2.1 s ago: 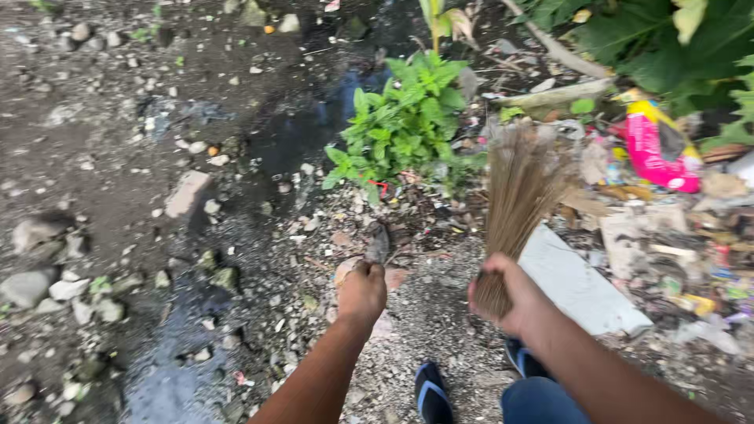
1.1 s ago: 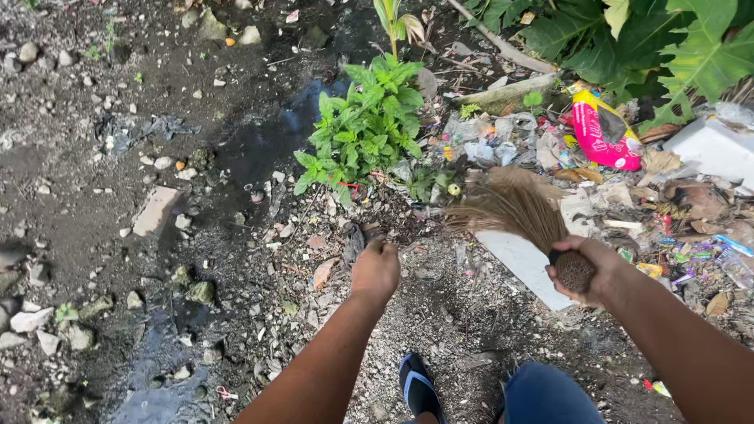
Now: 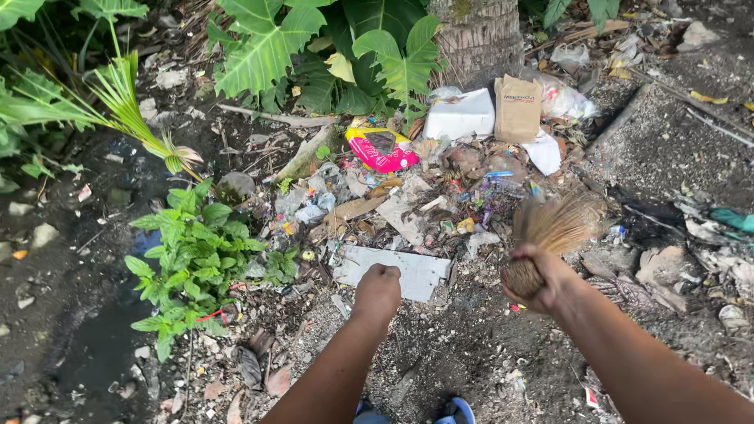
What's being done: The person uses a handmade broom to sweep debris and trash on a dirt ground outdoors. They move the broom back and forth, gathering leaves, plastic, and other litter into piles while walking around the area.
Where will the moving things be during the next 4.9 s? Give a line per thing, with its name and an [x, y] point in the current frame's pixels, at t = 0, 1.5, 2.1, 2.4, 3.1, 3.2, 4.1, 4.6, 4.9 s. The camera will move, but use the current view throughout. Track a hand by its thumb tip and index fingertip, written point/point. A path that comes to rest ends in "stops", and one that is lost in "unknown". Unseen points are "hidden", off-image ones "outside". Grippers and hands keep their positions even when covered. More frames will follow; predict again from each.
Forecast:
handmade stick broom: [542, 241] [620, 188] outside outside outside outside outside outside outside
left hand: [394, 268]/[393, 273] [510, 166]/[509, 171] outside/[743, 138] outside outside outside outside outside outside
right hand: [512, 251]/[511, 258] [605, 209]/[603, 220] outside outside outside outside outside outside outside

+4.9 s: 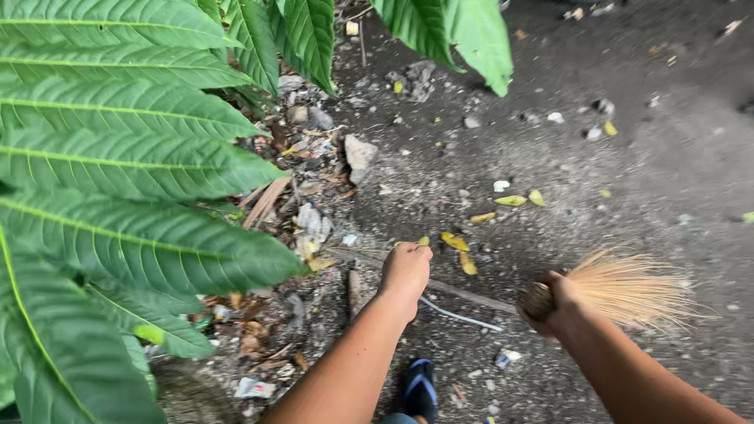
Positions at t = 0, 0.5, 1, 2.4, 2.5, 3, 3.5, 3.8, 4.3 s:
handmade stick broom: [595, 292] [477, 229] [667, 279] [644, 140] [701, 131] [740, 139] [696, 61] outside [735, 37]
left hand: [426, 253]/[426, 256] [468, 212]/[468, 219] [505, 207]/[504, 213] [648, 105]/[646, 111] [668, 99]/[665, 104] [651, 51]/[649, 53] [676, 34]/[673, 38] [662, 34]/[659, 41] [736, 5]/[732, 8]
right hand: [538, 274]/[532, 284] [520, 266]/[511, 275] [618, 272]/[614, 279] [689, 171]/[678, 184] [730, 167]/[721, 179] [704, 142]/[695, 150] [723, 82]/[714, 95] [750, 98]/[743, 105] outside

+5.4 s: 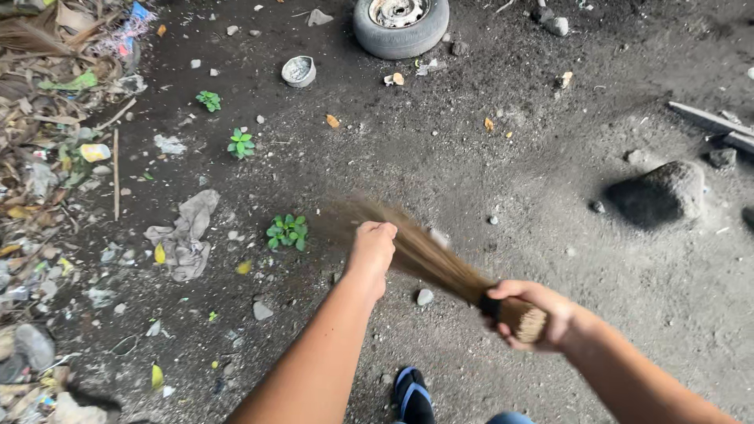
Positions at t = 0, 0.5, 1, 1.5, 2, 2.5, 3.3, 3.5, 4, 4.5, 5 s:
handmade stick broom: [436, 265] [548, 209] [557, 120] [565, 122] [598, 46] [463, 46] [406, 7] outside outside [381, 1] outside
left hand: [393, 231]/[394, 230] [402, 206]/[401, 209] [512, 117]/[507, 120] [515, 95]/[509, 98] [501, 41]/[497, 46] [448, 17]/[445, 23] outside/[387, 3] outside outside outside/[358, 6] [311, 20]/[312, 29]
right hand: [492, 292]/[486, 309] [528, 218]/[525, 228] [621, 147]/[615, 159] [564, 133]/[562, 143] [598, 64]/[599, 72] [505, 42]/[507, 54] [429, 1]/[433, 15] outside outside [391, 6]/[396, 13] outside/[370, 9]

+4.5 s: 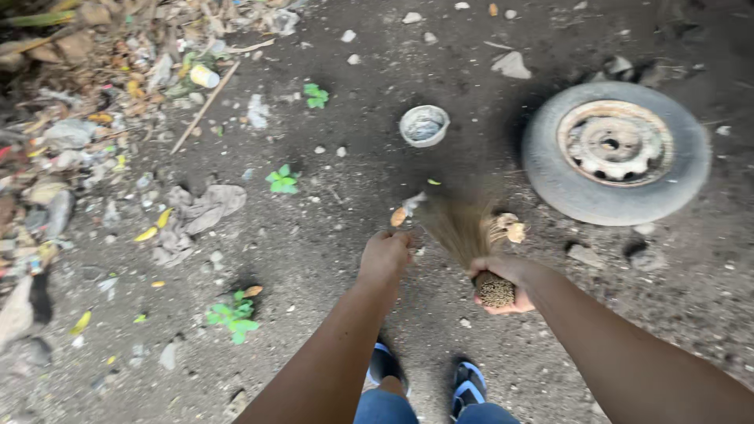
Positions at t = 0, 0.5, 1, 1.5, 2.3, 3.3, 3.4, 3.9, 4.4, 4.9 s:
handmade stick broom: [471, 245] [413, 237] [387, 178] [266, 134] [211, 181] [68, 108] [56, 128] [59, 121] [44, 218] outside
left hand: [406, 238]/[409, 243] [307, 227]/[314, 228] [258, 203]/[266, 203] [208, 187]/[214, 188] [160, 247]/[166, 249] [35, 220]/[47, 218] [35, 214]/[48, 211] [7, 248]/[21, 247] outside/[2, 210] outside
right hand: [472, 271]/[479, 278] [418, 252]/[424, 261] [428, 192]/[430, 214] [293, 116]/[297, 134] [221, 149]/[240, 158] [127, 133]/[140, 138] [110, 135]/[122, 141] [71, 132]/[88, 138] [65, 170]/[85, 173] outside/[15, 183]

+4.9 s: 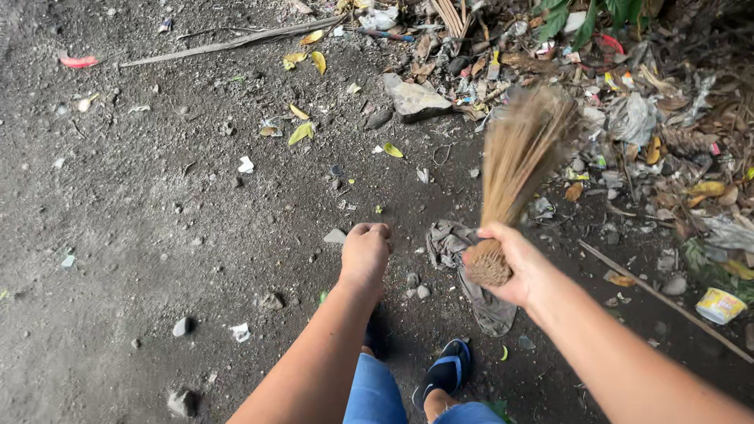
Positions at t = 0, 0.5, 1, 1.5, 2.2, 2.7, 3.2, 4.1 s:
handmade stick broom: [512, 183] [363, 149] [498, 130] [683, 135] [493, 38] [222, 88] outside outside
left hand: [382, 229]/[386, 231] [304, 143]/[310, 150] [360, 115]/[364, 123] [432, 93]/[434, 101] [423, 58]/[423, 72] [283, 84]/[299, 89] [333, 1]/[336, 14] outside
right hand: [481, 232]/[476, 240] [404, 147]/[398, 167] [523, 164]/[508, 180] [644, 150]/[638, 165] [459, 84]/[460, 95] [310, 30]/[317, 67] [380, 40]/[384, 56] outside

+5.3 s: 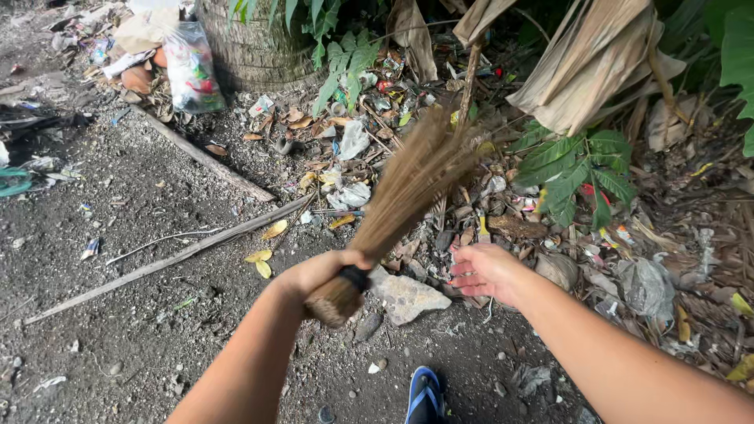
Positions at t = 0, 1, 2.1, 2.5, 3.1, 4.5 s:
handmade stick broom: [395, 212] [253, 200] [301, 159] [296, 190] [307, 188] [427, 284]
left hand: [369, 264]/[369, 280] [268, 230]/[271, 240] [294, 186]/[297, 198] [324, 202]/[330, 212] [277, 206]/[279, 224] [297, 249]/[300, 252]
right hand: [458, 254]/[457, 260] [354, 234]/[357, 238] [388, 242]/[390, 245] [372, 237]/[376, 241] [304, 216]/[310, 229] [439, 293]/[439, 305]

